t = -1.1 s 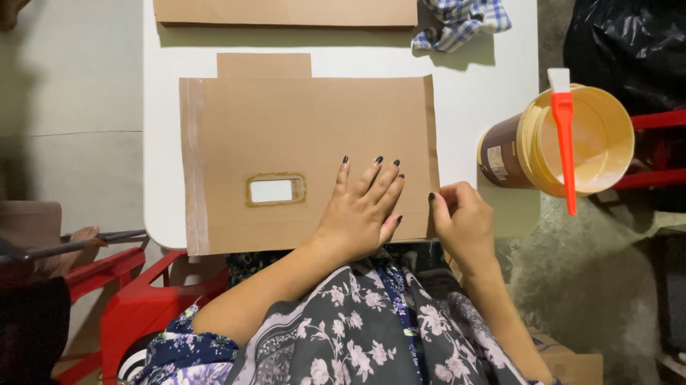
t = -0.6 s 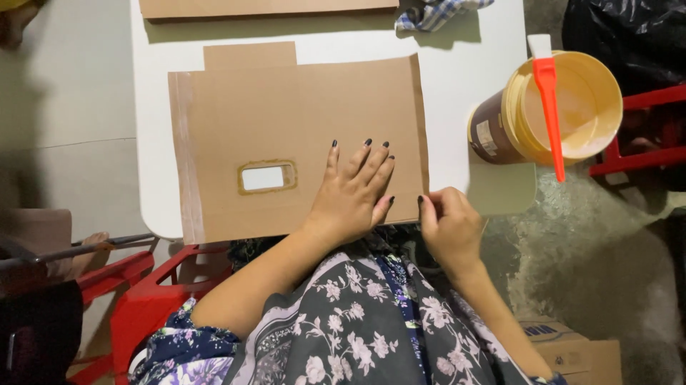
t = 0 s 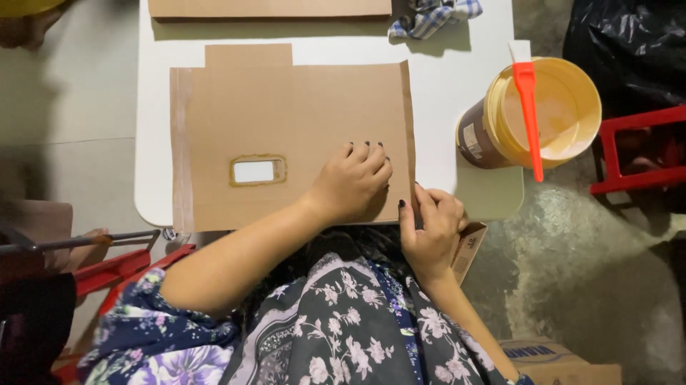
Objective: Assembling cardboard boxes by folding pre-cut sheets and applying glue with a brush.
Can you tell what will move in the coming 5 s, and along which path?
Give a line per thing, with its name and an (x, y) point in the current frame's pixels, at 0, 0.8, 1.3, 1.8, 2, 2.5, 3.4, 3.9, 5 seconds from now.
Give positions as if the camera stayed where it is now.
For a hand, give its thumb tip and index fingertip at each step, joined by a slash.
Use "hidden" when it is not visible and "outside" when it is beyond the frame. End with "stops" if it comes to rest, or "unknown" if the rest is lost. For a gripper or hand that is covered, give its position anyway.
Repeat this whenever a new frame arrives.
left hand: (385, 183)/(387, 163) (404, 154)/(411, 139) (415, 114)/(408, 99) (401, 101)/(396, 71) (401, 101)/(396, 70) (403, 102)/(397, 73) (416, 130)/(401, 80) (413, 84)/(392, 49) (405, 188)/(410, 152)
right hand: (404, 202)/(416, 187) (394, 203)/(402, 181) (391, 211)/(396, 185) (397, 209)/(398, 183) (407, 166)/(410, 133) (378, 166)/(402, 124) (374, 244)/(392, 205) (375, 242)/(390, 207) (396, 224)/(395, 205)

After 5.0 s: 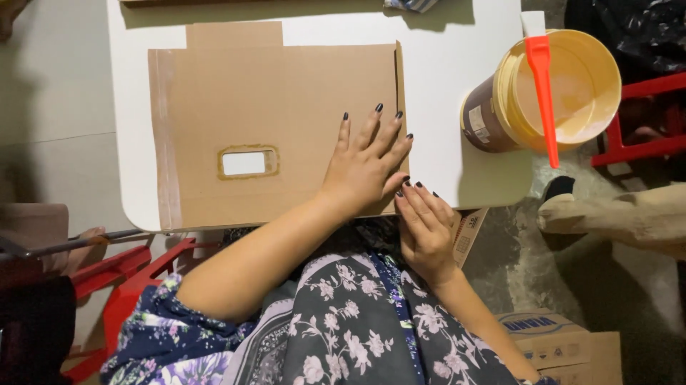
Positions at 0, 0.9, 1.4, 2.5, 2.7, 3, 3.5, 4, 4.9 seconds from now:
brown pre-cut cardboard sheet with window: (282, 134) (280, 132) (278, 131) (296, 134) (292, 133) (307, 133) (290, 132) (276, 134) (274, 139)
left hand: (407, 177)/(411, 139) (391, 173)/(399, 149) (391, 172)/(398, 151) (346, 235)/(316, 166) (338, 232)/(309, 165) (347, 242)/(322, 166) (281, 158)/(321, 169) (324, 192)/(288, 154) (334, 232)/(309, 200)
right hand: (398, 216)/(396, 196) (402, 153)/(402, 136) (391, 85)/(396, 74) (425, 152)/(429, 162) (425, 138)/(431, 137) (436, 125)/(419, 107) (305, 148)/(319, 94) (270, 121)/(291, 78) (308, 164)/(309, 118)

